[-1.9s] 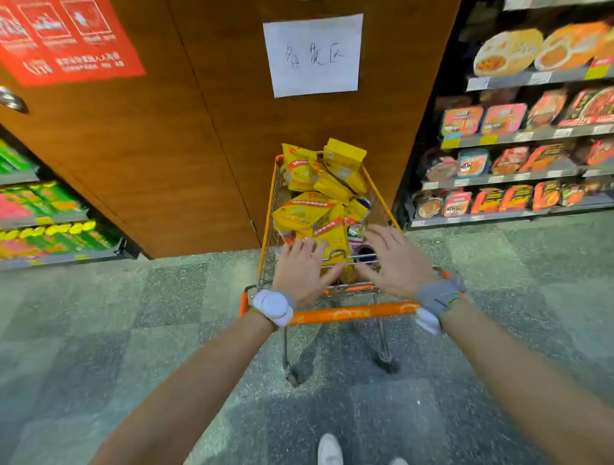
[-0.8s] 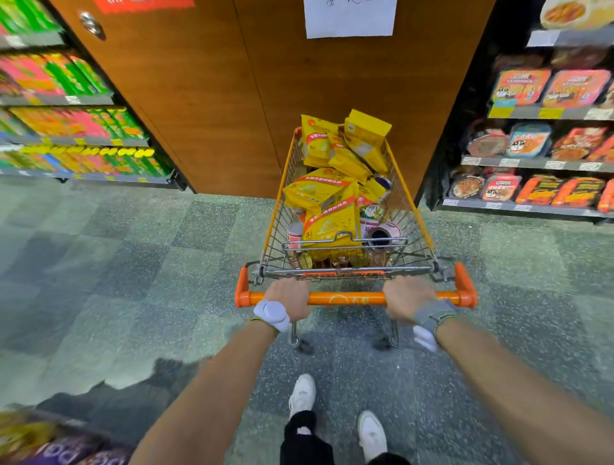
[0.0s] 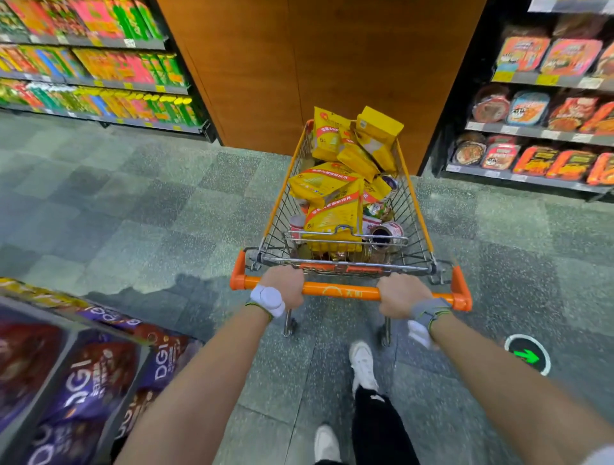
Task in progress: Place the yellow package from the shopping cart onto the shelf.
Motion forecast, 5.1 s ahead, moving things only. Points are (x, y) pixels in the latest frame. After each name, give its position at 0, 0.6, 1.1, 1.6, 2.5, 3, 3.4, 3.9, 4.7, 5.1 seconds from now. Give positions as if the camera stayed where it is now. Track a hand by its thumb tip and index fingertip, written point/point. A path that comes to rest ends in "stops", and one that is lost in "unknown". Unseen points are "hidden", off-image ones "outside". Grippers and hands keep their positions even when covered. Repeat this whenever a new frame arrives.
orange shopping cart: (347, 226) (380, 369) outside outside outside outside outside outside outside outside
left hand: (296, 288)/(293, 283) outside outside outside outside outside outside outside outside outside
right hand: (384, 297)/(386, 293) outside outside outside outside outside outside outside outside outside

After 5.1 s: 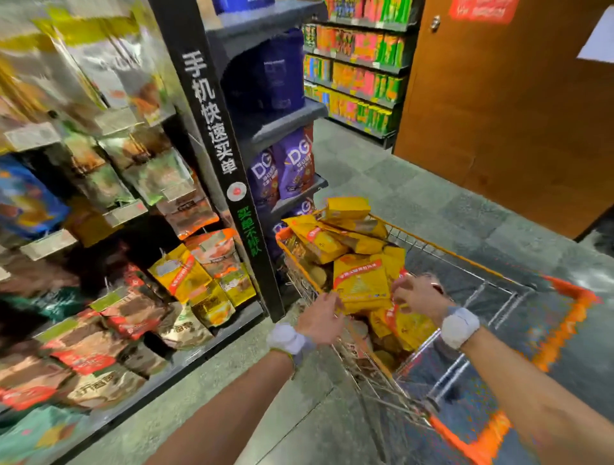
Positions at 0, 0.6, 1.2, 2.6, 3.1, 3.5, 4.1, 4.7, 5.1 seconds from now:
yellow nut package with red stripe: (362, 282) (360, 281) (389, 282) (371, 209) (231, 197) (152, 218) (125, 267) (121, 269) (90, 272)
yellow nut package with red stripe: hidden hidden (353, 262) (334, 204) (190, 217) (92, 248) (44, 316) (9, 313) outside
hinged price tag holder: (48, 244) (48, 244) (48, 244) (48, 244) (48, 244) (48, 244) (48, 244) (51, 240) (34, 230)
left hand: (343, 314)/(339, 307) (334, 270)/(331, 281) (359, 288)/(359, 288) (341, 210)/(340, 216) (187, 191)/(194, 198) (75, 223)/(90, 233) (44, 280)/(42, 251) (25, 284)/(36, 244) outside/(12, 228)
right hand: (396, 295)/(393, 292) (361, 270)/(386, 272) (402, 269)/(417, 263) (371, 208)/(374, 205) (223, 191)/(233, 182) (139, 215)/(150, 198) (115, 264)/(114, 248) (108, 266)/(113, 253) (78, 269)/(83, 255)

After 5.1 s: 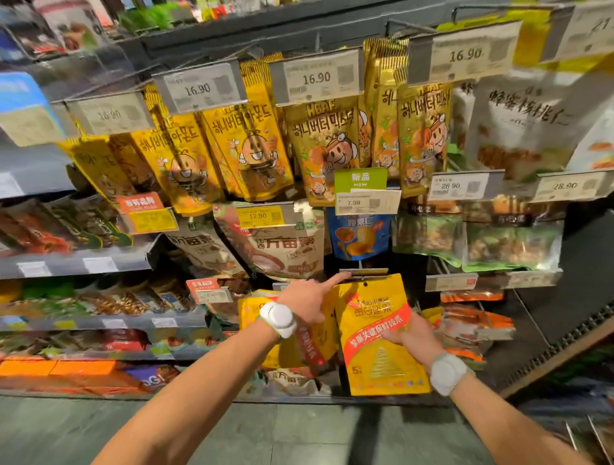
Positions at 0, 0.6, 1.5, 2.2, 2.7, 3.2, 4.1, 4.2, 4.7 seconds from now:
yellow nut package with red stripe: (381, 336) (370, 326) hidden hidden hidden hidden hidden hidden hidden
yellow nut package with red stripe: (293, 337) (297, 339) (439, 359) (443, 328) (445, 327) (449, 323) (416, 277) stops
hinged price tag holder: (451, 282) (451, 282) (451, 282) (456, 271) (455, 271) (454, 270) (453, 283) stops
left hand: (316, 309)/(348, 265) (321, 307)/(348, 267) (435, 321)/(419, 306) (426, 271)/(438, 268) (424, 272)/(436, 266) (424, 273)/(437, 266) (423, 312)/(433, 305) (427, 342)/(437, 338) (543, 381)/(555, 371)
right hand: (380, 335)/(385, 314) (370, 325)/(376, 310) (457, 352)/(453, 340) (460, 319)/(460, 315) (460, 317)/(460, 313) (463, 314)/(465, 306) (445, 328)/(456, 333) (456, 342)/(463, 344) (570, 388)/(572, 391)

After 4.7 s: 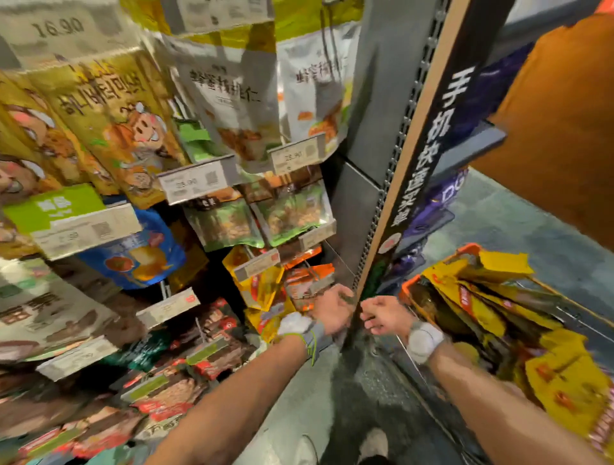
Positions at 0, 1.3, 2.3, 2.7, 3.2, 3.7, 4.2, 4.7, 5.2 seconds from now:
yellow nut package with red stripe: (576, 393) (613, 435) (472, 361) (313, 372) (286, 368) (241, 359) (191, 346) (188, 342) (196, 343)
yellow nut package with red stripe: hidden (565, 372) (405, 302) (244, 368) (175, 427) (135, 416) (117, 411) (122, 404) (129, 407)
hinged price tag holder: (168, 308) (168, 308) (168, 308) (168, 308) (168, 308) (166, 293) stops
left hand: (350, 314)/(354, 303) (576, 386)/(564, 379) (421, 310)/(410, 301) (220, 346)/(223, 369) (175, 379)/(168, 321) (135, 364)/(140, 296) (127, 361)/(141, 297) (132, 355)/(141, 294) (136, 354)/(142, 298)
right hand: (368, 309)/(368, 312) (601, 400)/(598, 382) (455, 308)/(461, 329) (317, 313)/(319, 320) (278, 321)/(281, 318) (233, 319)/(244, 333) (197, 302)/(213, 317) (198, 298)/(215, 314) (202, 301)/(218, 315)

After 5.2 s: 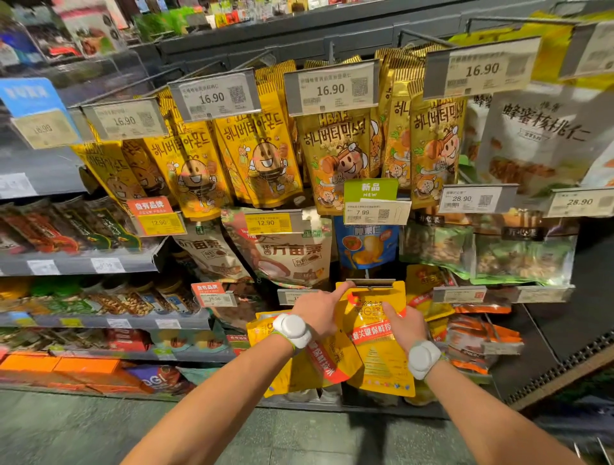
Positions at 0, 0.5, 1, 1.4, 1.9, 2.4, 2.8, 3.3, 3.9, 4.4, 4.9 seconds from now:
yellow nut package with red stripe: (309, 357) (384, 389) (463, 377) (469, 367) (458, 340) (447, 328) (439, 303) stops
left hand: (333, 319)/(352, 278) (387, 346)/(382, 332) (453, 330)/(432, 306) (443, 299)/(445, 279) (440, 296)/(439, 278) (438, 304)/(437, 283) (456, 401)/(464, 404) outside outside outside outside
right hand: (385, 303)/(395, 323) (416, 329)/(413, 341) (476, 358)/(468, 352) (481, 347)/(476, 346) (470, 316)/(478, 336) (461, 320)/(478, 323) (485, 377)/(486, 380) outside outside outside outside

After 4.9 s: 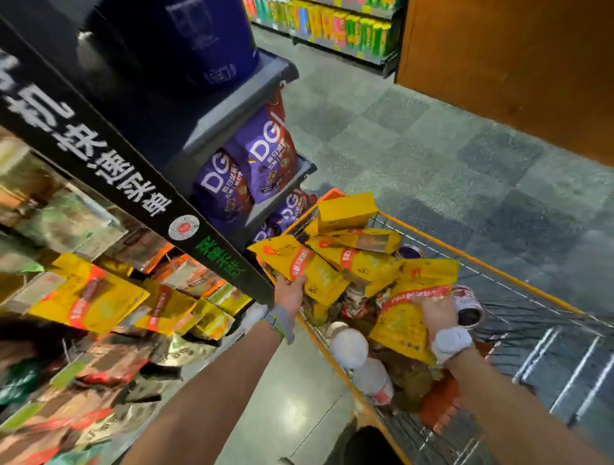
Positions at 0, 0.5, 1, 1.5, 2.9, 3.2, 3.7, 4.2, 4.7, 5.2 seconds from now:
yellow nut package with red stripe: (414, 307) (307, 392) outside outside outside outside outside outside outside outside
yellow nut package with red stripe: (299, 268) (236, 331) outside outside outside outside outside outside outside outside
left hand: (304, 273)/(295, 273) (210, 331)/(205, 323) outside outside outside outside outside outside outside outside
right hand: (405, 296)/(427, 301) (323, 361)/(337, 327) outside/(53, 399) outside/(16, 374) outside/(15, 359) outside/(3, 358) outside/(2, 361) outside outside outside/(14, 356)

